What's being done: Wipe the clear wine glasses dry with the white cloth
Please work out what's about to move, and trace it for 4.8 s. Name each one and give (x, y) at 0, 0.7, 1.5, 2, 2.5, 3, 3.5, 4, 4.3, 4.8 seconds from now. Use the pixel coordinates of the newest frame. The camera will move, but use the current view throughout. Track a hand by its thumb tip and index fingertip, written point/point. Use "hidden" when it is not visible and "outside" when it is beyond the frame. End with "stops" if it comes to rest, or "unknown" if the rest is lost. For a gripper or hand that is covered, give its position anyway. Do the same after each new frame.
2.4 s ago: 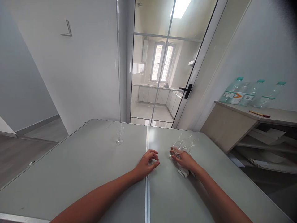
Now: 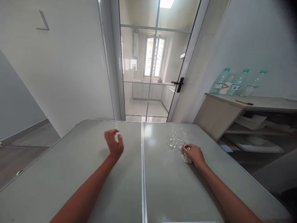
white cloth: (187, 157) (200, 175) (185, 173) (164, 162) (155, 162) (160, 148) (155, 156) (155, 153) (156, 158) (155, 159)
clear wine glass: (115, 129) (115, 129) (124, 133) (141, 141) (142, 141) (148, 147) (151, 155) (151, 151) (151, 156) (151, 158)
left hand: (120, 136)/(119, 134) (110, 142)/(105, 137) (124, 137)/(124, 138) (138, 147)/(139, 148) (137, 148)/(138, 148) (140, 151)/(141, 149) (143, 160)/(147, 156) (143, 157)/(145, 154) (143, 159)/(147, 158) (146, 160)/(146, 163)
right hand: (184, 147)/(184, 149) (189, 165)/(189, 161) (176, 158)/(174, 147) (164, 152)/(163, 149) (158, 162)/(156, 155) (165, 143)/(165, 147) (157, 160)/(153, 142) (160, 155)/(155, 138) (162, 162)/(152, 146) (160, 160)/(152, 142)

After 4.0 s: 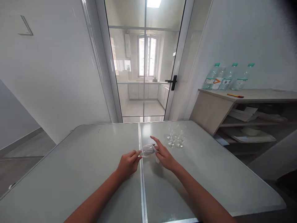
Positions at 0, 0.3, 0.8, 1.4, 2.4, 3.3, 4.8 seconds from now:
white cloth: (151, 152) (153, 158) (151, 159) (152, 154) (151, 159) (149, 158) (146, 175)
clear wine glass: (147, 151) (148, 157) (147, 158) (146, 153) (145, 156) (145, 158) (144, 168)
left hand: (140, 158)/(142, 154) (140, 160)/(144, 158) (142, 161)/(143, 163) (139, 158)/(142, 156) (139, 159)/(143, 157) (141, 160)/(140, 165) (142, 168)/(138, 174)
right hand: (156, 154)/(151, 138) (159, 161)/(147, 146) (156, 160)/(147, 142) (159, 157)/(152, 136) (157, 160)/(149, 140) (156, 159)/(145, 148) (153, 169)/(151, 174)

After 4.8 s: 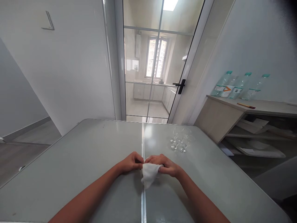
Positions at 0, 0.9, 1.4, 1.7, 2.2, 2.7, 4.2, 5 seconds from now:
white cloth: (149, 173) (147, 145) (141, 153) (146, 150) (148, 155) (143, 150) (146, 166) (152, 175)
clear wine glass: (148, 166) (145, 148) (146, 154) (148, 156) (144, 152) (146, 153) (142, 152) (139, 154)
left hand: (146, 167)/(140, 171) (140, 148)/(138, 155) (144, 158)/(140, 161) (146, 159)/(143, 164) (139, 147)/(141, 150) (146, 156)/(144, 160) (145, 153)/(145, 148) (143, 160)/(145, 150)
right hand: (157, 169)/(154, 173) (148, 158)/(144, 146) (148, 158)/(141, 152) (151, 154)/(146, 154) (156, 146)/(149, 144) (148, 155)/(143, 150) (145, 156)/(145, 158) (147, 161)/(145, 166)

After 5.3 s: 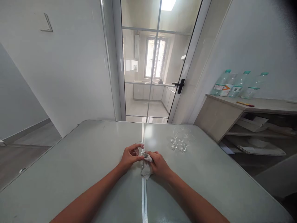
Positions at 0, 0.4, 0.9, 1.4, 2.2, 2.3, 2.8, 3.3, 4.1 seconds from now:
white cloth: (147, 167) (151, 166) (149, 172) (146, 173) (150, 171) (151, 172) (150, 164) (146, 167) (150, 155)
clear wine glass: (140, 152) (141, 155) (139, 153) (141, 154) (141, 155) (140, 155) (140, 151) (140, 152) (136, 146)
left hand: (144, 158)/(143, 147) (146, 164)/(146, 151) (143, 158)/(144, 147) (143, 161)/(145, 149) (142, 162)/(145, 150) (142, 161)/(145, 149) (145, 159)/(145, 148) (144, 160)/(144, 147) (140, 152)/(135, 142)
right hand: (147, 160)/(145, 161) (151, 153)/(146, 155) (147, 158)/(146, 163) (143, 168)/(142, 165) (152, 159)/(145, 158) (153, 165)/(145, 160) (150, 154)/(150, 156) (149, 161)/(149, 159) (156, 147)/(153, 147)

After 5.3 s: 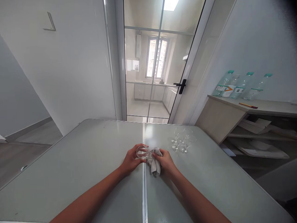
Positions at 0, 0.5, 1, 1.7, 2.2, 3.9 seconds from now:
clear wine glass: (143, 153) (142, 150) (142, 152) (141, 149) (156, 148) hidden
left hand: (147, 160)/(146, 148) (145, 155)/(143, 145) (146, 159)/(144, 146) (145, 154)/(142, 143) (143, 156)/(145, 144) (146, 152)/(147, 155)

